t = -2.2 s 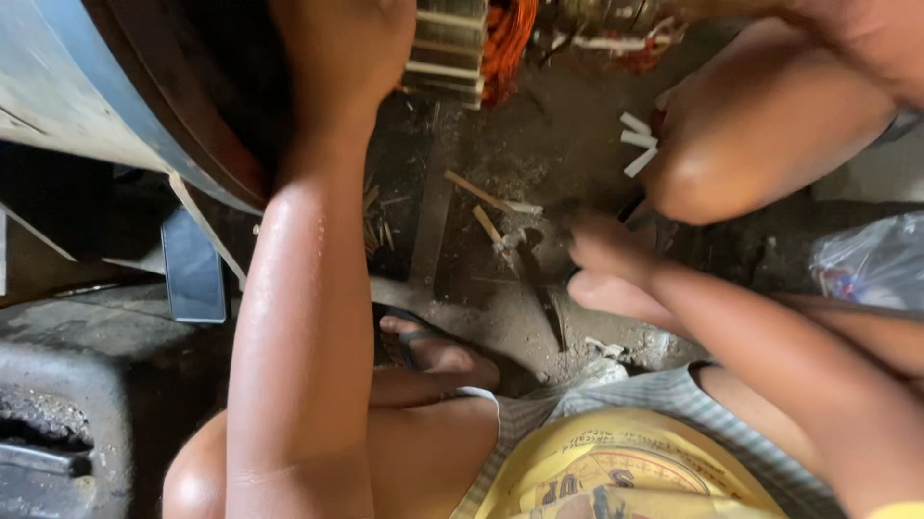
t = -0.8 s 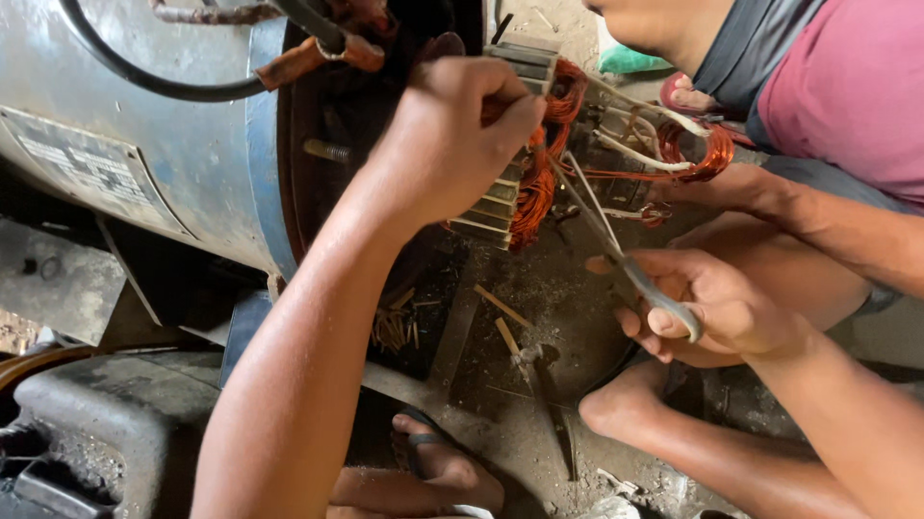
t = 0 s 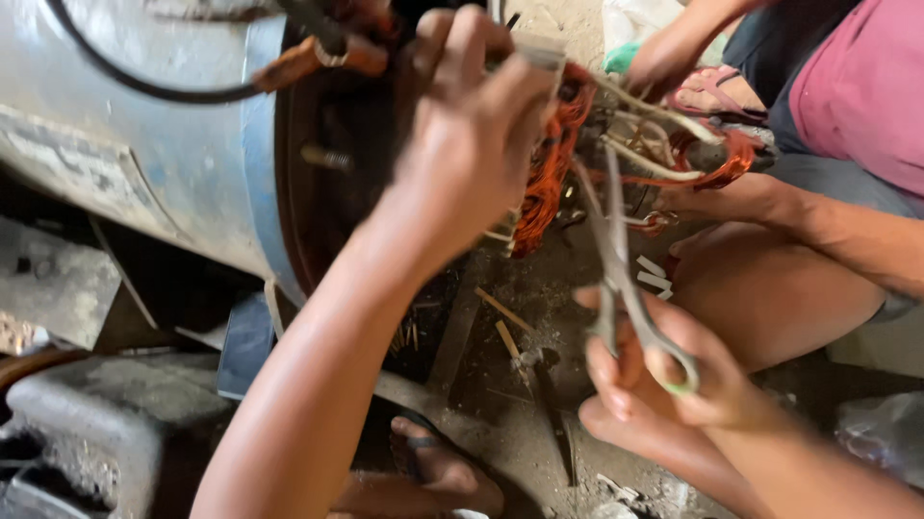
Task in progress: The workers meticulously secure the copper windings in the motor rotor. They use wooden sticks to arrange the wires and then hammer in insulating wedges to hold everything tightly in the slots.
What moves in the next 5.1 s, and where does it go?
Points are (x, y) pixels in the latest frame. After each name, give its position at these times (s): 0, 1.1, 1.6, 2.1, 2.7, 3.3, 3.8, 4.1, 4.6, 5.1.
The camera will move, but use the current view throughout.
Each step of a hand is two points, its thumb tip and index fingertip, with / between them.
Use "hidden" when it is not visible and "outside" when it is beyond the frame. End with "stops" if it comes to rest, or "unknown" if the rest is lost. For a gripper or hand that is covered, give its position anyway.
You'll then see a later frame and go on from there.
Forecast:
metal scissors: (616, 271) (767, 227) (676, 173) (634, 152) (608, 427) (586, 324) stops
pointed wooden stick: (504, 310) (504, 310) (504, 310) (504, 310) (504, 310) (500, 307) (591, 377) (680, 299) (677, 197) (504, 93)
copper wire coil: (546, 115) (515, 108) (544, 132) (556, 133) (504, 107) (504, 107) (504, 107) (538, 119) (517, 106) (492, 103)
left hand: (560, 100)/(542, 93) (542, 179)/(560, 181) (489, 176)/(530, 159) (492, 171)/(545, 153) (451, 278)/(457, 291) (440, 336)/(443, 313) (446, 201)/(463, 166) (456, 124)/(462, 63) (448, 142)/(455, 130) (446, 126)/(423, 145)
right hand: (663, 359)/(583, 295) (789, 288)/(793, 204) (750, 165)/(690, 157) (721, 179)/(654, 135) (652, 448)/(622, 422) (512, 326)/(527, 333) (594, 412)/(582, 397) (712, 342)/(685, 293) (717, 240)/(699, 183) (542, 131)/(565, 124)

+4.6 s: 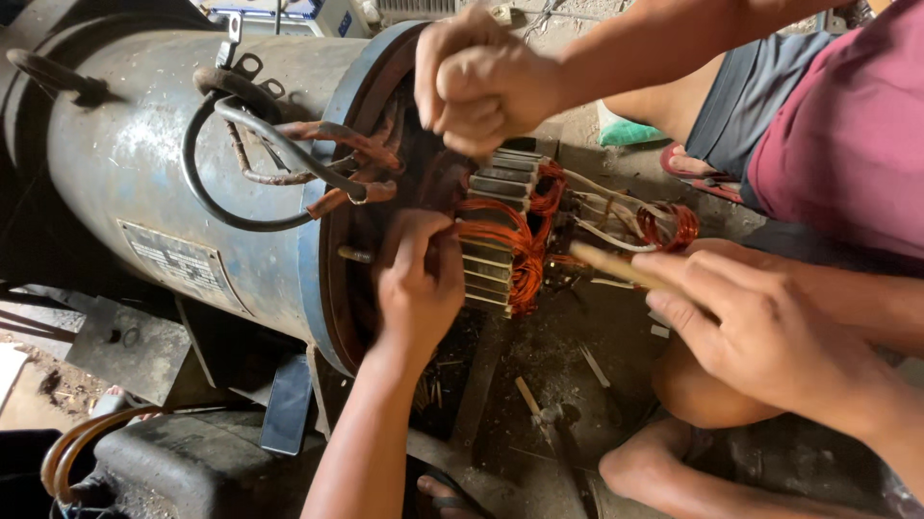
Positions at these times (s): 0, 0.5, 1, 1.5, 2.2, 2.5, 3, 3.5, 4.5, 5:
pointed wooden stick: (625, 270) (488, 192) (486, 216) (505, 169) (552, 178) (536, 184) (523, 185) (532, 197) (550, 211) (544, 214)
copper wire coil: (491, 211) (475, 206) (481, 202) (486, 193) (497, 195) stops
left hand: (444, 236)/(448, 228) (445, 222)/(428, 236) (460, 214)/(460, 196) (464, 197)/(468, 186) (461, 203)/(465, 216) (462, 216)/(463, 213) (464, 212)/(467, 207) (466, 205)/(473, 202) (463, 197)/(472, 196) (466, 206)/(475, 209)
right hand: (655, 303)/(636, 259) (516, 223)/(534, 217) (522, 215)/(531, 210) (514, 190)/(541, 213) (525, 218)/(528, 205) (529, 206)/(533, 203) (540, 200)/(523, 196) (584, 210)/(550, 188) (613, 236)/(557, 198) (588, 225)/(549, 200)

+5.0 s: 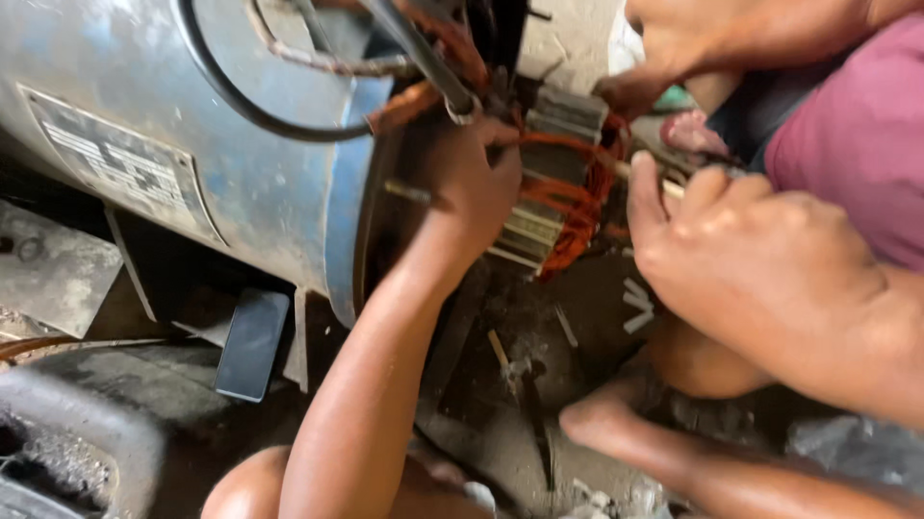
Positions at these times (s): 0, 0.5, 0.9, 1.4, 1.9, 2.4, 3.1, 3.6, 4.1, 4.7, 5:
pointed wooden stick: (647, 179) (643, 173) (587, 216) (591, 239) (599, 244) (691, 203) (647, 109) (634, 104) (633, 100) (622, 118) (631, 141)
copper wire coil: (553, 141) (556, 141) (553, 139) (559, 141) (554, 149) (556, 146) (569, 148) (561, 170) (559, 144) (558, 166) (546, 180)
left hand: (512, 151)/(521, 156) (509, 149)/(524, 150) (504, 149)/(516, 143) (506, 156)/(515, 143) (509, 160)/(514, 149) (514, 153)/(521, 137) (508, 137)/(506, 177) (529, 121)/(498, 176) (503, 148)/(508, 137) (511, 147)/(515, 141) (510, 138)/(514, 137)
right hand: (699, 200)/(649, 162) (697, 211)/(652, 153) (614, 214)/(587, 195) (639, 184)/(596, 186) (652, 199)/(628, 194) (658, 154)/(638, 140) (616, 156)/(637, 172) (610, 167)/(612, 178) (609, 162)/(603, 157) (609, 157)/(618, 158) (652, 151)/(604, 127)

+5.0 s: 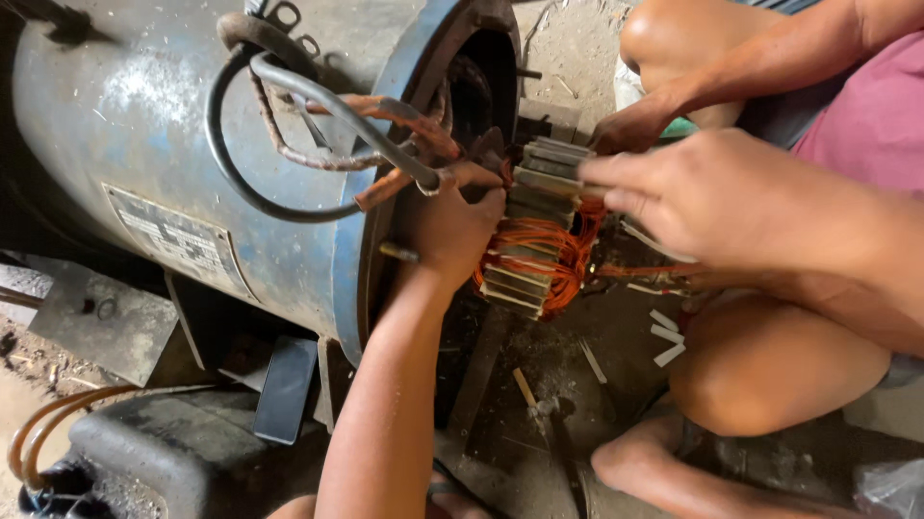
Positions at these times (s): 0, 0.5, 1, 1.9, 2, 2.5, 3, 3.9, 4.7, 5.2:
pointed wooden stick: (599, 190) (625, 210) (614, 203) (631, 222) (631, 227) (614, 170) (530, 190) (569, 187) (543, 212) (597, 190)
copper wire coil: (534, 226) (534, 232) (536, 228) (533, 220) (537, 224) (538, 222) (529, 203) (536, 203) (529, 190) (540, 206)
left hand: (496, 191)/(502, 190) (501, 193)/(512, 188) (497, 192)/(510, 189) (500, 189)/(495, 187) (489, 205)/(481, 214) (499, 242)/(483, 214) (503, 209)/(497, 192) (511, 210)/(500, 234) (498, 193)/(504, 199) (509, 223)/(498, 212)
right hand: (617, 199)/(575, 179) (695, 227)/(599, 199) (668, 232)/(597, 195) (684, 247)/(616, 210) (677, 244)/(610, 212) (613, 235)/(626, 225) (573, 205)/(586, 213) (570, 222)/(577, 213) (592, 216)/(590, 228) (635, 195)/(629, 184)

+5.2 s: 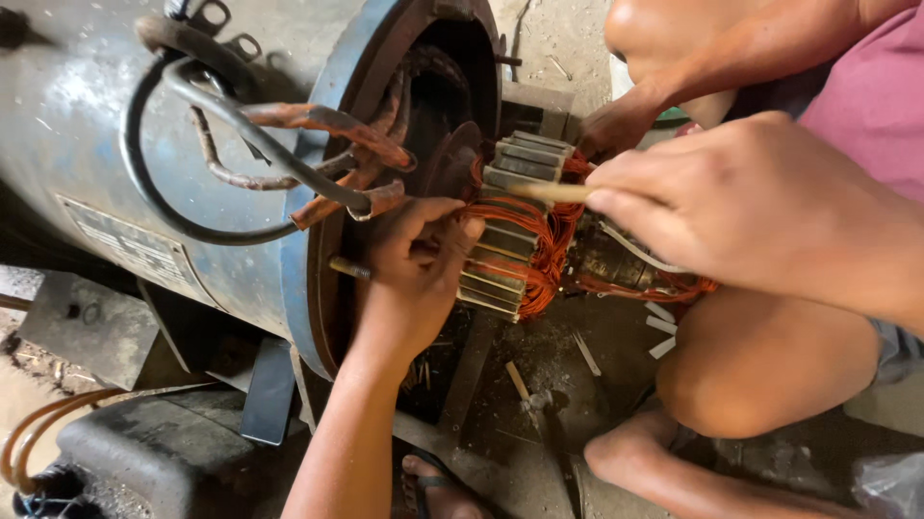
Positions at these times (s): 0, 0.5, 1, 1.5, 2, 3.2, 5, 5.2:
pointed wooden stick: (566, 193) (574, 223) (567, 215) (586, 203) (576, 208) (570, 171) (573, 169) (518, 182)
copper wire coil: (508, 211) (506, 202) (506, 197) (516, 190) (513, 190) (514, 190) (515, 205) (501, 202)
left hand: (475, 229)/(466, 216) (460, 215)/(455, 209) (466, 201)/(471, 199) (472, 201)/(485, 192) (467, 198)/(477, 190) (468, 193)/(478, 187) (466, 230)/(485, 219) (458, 219)/(467, 202)
right hand: (605, 200)/(601, 186) (633, 229)/(619, 231) (615, 219)/(580, 202) (652, 227)/(617, 189) (639, 216)/(620, 208) (606, 230)/(621, 182) (571, 211)/(624, 208) (547, 206)/(569, 205)

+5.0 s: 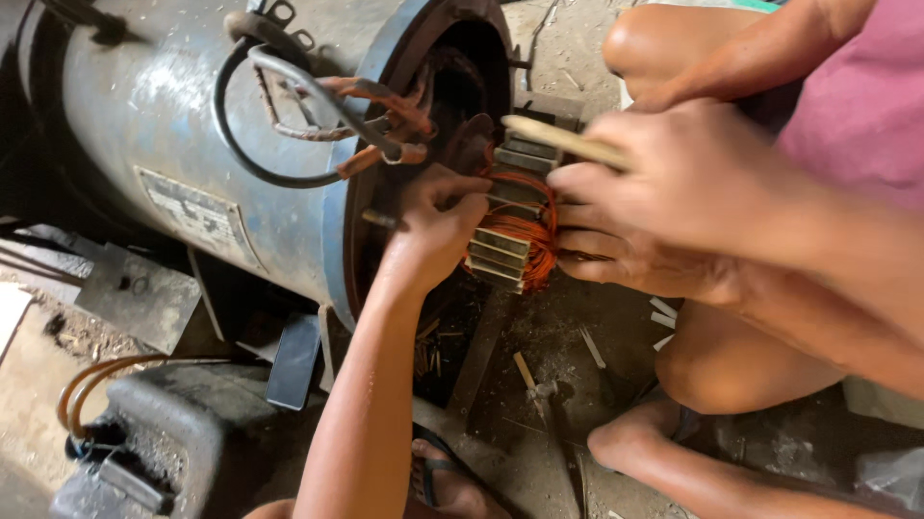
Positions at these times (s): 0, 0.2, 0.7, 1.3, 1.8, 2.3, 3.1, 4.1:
pointed wooden stick: (567, 143) (523, 159) (549, 157) (591, 186) (540, 169) (538, 166) (593, 169) (598, 199)
left hand: (477, 198)/(494, 192) (471, 192)/(480, 180) (477, 178)/(483, 176) (483, 178)/(498, 168) (478, 175)/(494, 168) (479, 170)/(492, 163) (476, 183)/(488, 174) (479, 202)/(467, 183)
right hand: (566, 177)/(612, 178) (547, 178)/(567, 180) (562, 180)/(577, 146) (641, 202)/(599, 174) (542, 261)/(558, 175) (564, 182)/(578, 170) (615, 189)/(592, 158) (617, 226)/(602, 193)

